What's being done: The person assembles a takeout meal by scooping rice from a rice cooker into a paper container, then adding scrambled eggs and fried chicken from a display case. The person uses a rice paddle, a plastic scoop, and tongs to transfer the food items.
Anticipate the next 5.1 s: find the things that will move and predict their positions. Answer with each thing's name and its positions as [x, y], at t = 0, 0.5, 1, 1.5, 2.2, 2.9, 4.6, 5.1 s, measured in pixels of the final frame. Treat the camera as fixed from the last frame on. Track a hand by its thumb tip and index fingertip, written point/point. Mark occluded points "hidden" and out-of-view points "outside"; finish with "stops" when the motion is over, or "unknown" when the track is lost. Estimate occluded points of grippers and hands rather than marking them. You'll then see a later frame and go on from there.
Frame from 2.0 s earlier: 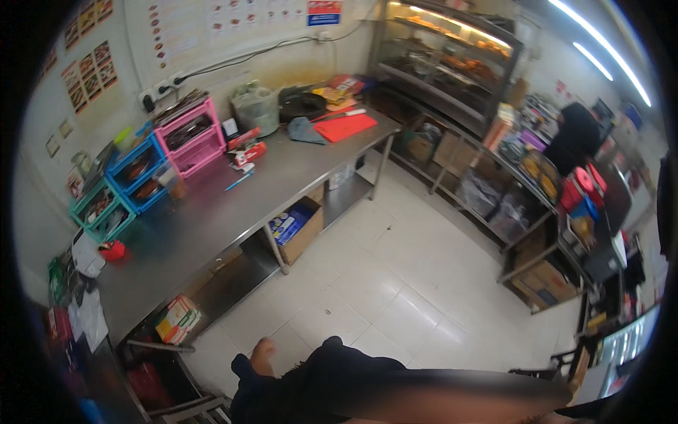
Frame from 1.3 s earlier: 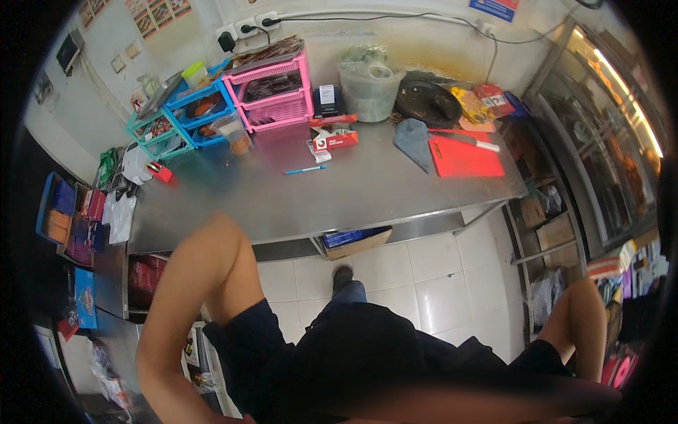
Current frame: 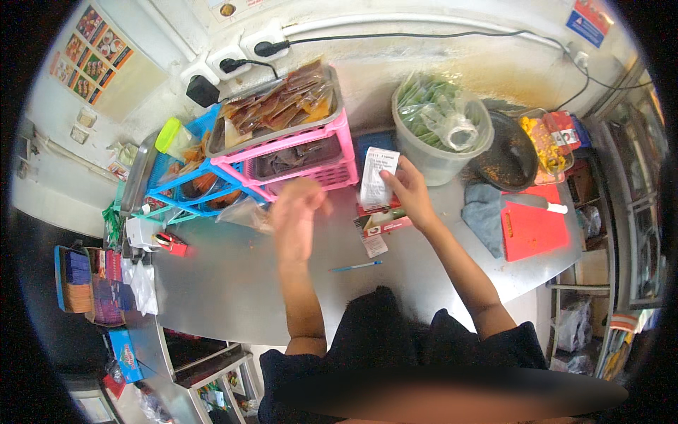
white printed order receipt: [378, 176] [496, 256] [573, 382] [603, 377] hidden hidden hidden hidden
left hand: [285, 215]/[309, 197] [518, 242]/[526, 208] [596, 373]/[603, 365] unknown
right hand: [381, 175]/[381, 157] [494, 284]/[530, 237] [542, 404]/[568, 394] [554, 390]/[561, 384] unknown

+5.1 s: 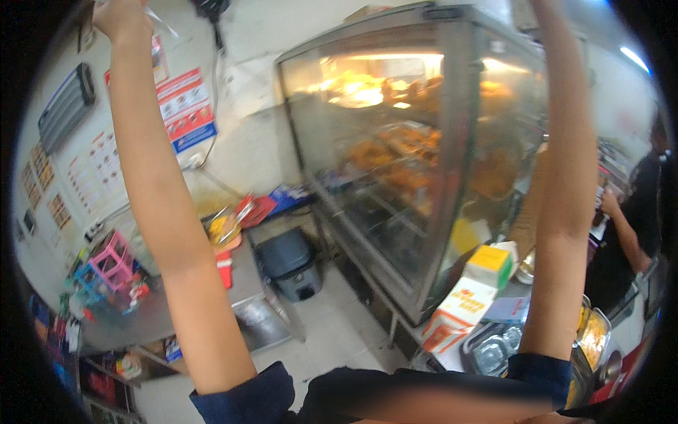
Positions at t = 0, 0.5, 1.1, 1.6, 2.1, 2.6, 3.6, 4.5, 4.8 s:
white printed order receipt: hidden [52, 292] [175, 361] [161, 318] [225, 266] [227, 262] [209, 278] [141, 312] [138, 313]
small clear plastic cup: [151, 19] hidden [172, 343] [165, 311] [163, 305] stops
small metal scoop: hidden hidden hidden [221, 237] [219, 228] [221, 235] [228, 226] [157, 295] [159, 297]

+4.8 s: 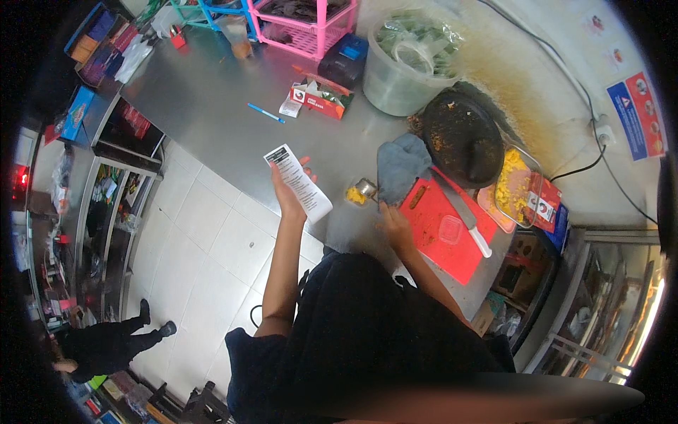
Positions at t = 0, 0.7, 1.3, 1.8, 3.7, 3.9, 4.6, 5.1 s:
white printed order receipt: [299, 183] [302, 185] [329, 176] [317, 159] [307, 144] [308, 143] [217, 118] [175, 112]
small clear plastic cup: [356, 195] [356, 195] [362, 192] [332, 170] [309, 145] [311, 143] [228, 123] [200, 110]
small clear plastic lid: [451, 229] [451, 229] [439, 219] [338, 171] [318, 157] [320, 155] [236, 131] [209, 120]
small metal scoop: [368, 189] [505, 198] [507, 202] hidden hidden hidden hidden hidden
small packet of green garnish: hidden hidden hidden hidden hidden hidden [424, 27] outside
left hand: [267, 163]/[290, 156] [317, 188]/[313, 180] [340, 189]/[335, 185] [323, 172]/[322, 169] [309, 154]/[308, 152] [308, 154]/[307, 152] [222, 127]/[222, 125] [182, 111]/[181, 110]
right hand: [380, 221]/[384, 201] [499, 205]/[513, 197] [441, 217]/[442, 203] [331, 191]/[352, 156] [315, 173]/[324, 137] [316, 162]/[322, 134] [424, 25]/[432, 24] outside

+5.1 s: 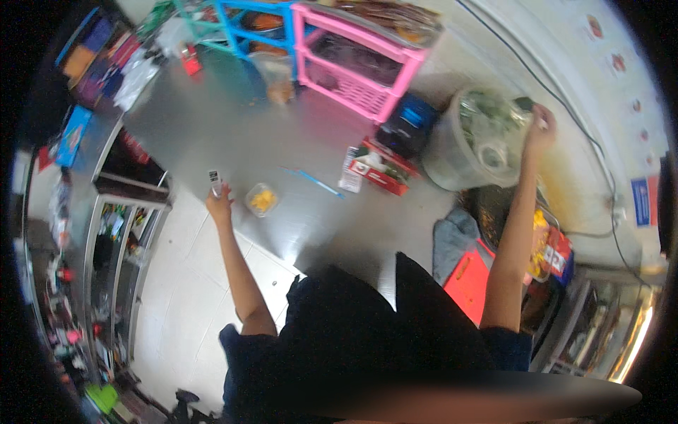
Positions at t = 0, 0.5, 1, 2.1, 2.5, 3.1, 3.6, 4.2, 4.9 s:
white printed order receipt: [216, 184] [207, 219] [252, 190] [463, 360] [460, 360] [498, 356] [527, 344] [529, 336] [544, 344]
small packet of green garnish: [523, 105] [263, 190] hidden hidden hidden hidden hidden hidden hidden
red paper takeout box: hidden hidden hidden hidden hidden hidden [502, 339] [511, 335] [516, 348]
left hand: [227, 185]/[223, 181] [196, 203]/[206, 194] [222, 171]/[262, 155] [494, 346]/[481, 373] [490, 349]/[474, 379] [504, 365]/[506, 364] [518, 349]/[527, 338] [521, 341]/[532, 331] [535, 355]/[542, 342]
right hand: [533, 107]/[533, 105] [274, 181]/[277, 176] [314, 192]/[318, 193] [347, 372]/[339, 364] [377, 390]/[370, 381] [507, 372]/[510, 370] [509, 338]/[509, 338] [514, 338]/[518, 335] [513, 347]/[522, 347]

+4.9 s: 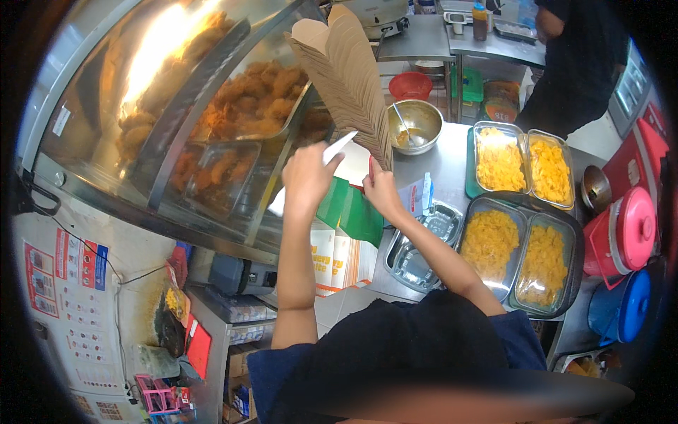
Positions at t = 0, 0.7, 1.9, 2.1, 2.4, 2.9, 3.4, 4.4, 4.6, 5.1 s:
white printed order receipt: [328, 155] [329, 225] hidden hidden hidden hidden hidden hidden hidden hidden
left hand: [345, 161]/[332, 156] [338, 229]/[330, 197] unknown
right hand: [369, 176]/[374, 157] [429, 190]/[442, 165] unknown

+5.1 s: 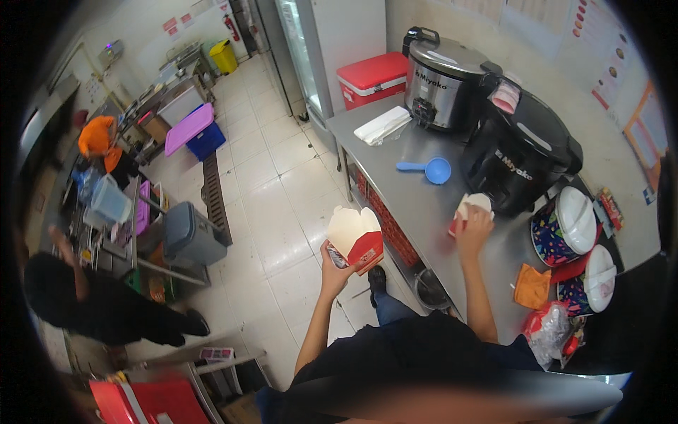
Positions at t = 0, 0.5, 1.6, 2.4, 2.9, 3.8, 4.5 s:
white printed order receipt: [337, 255] [359, 174] [425, 22] outside outside outside [458, 26]
red paper takeout box: [355, 238] [380, 158] [418, 164] stops
blue plastic rice scoop: [431, 170] [441, 176] [456, 101] [446, 52] [539, 72] [586, 83] [564, 61]
silver rice cooker lid: [450, 55] [450, 55] [450, 43] [506, 44] [467, 27] [467, 33] [451, 43]
black rice cooker lid: [535, 125] [535, 125] [535, 125] [535, 125] [534, 128] [580, 131] [564, 131]
left hand: [360, 263]/[332, 241] [374, 186]/[364, 160] [441, 26]/[438, 20] outside outside outside [453, 32]/[460, 24]
right hand: [457, 216]/[463, 207] [414, 178]/[420, 178] [429, 117]/[442, 111] [457, 57]/[458, 52] [515, 82]/[525, 87] [566, 72]/[573, 82] [553, 69]/[562, 80]

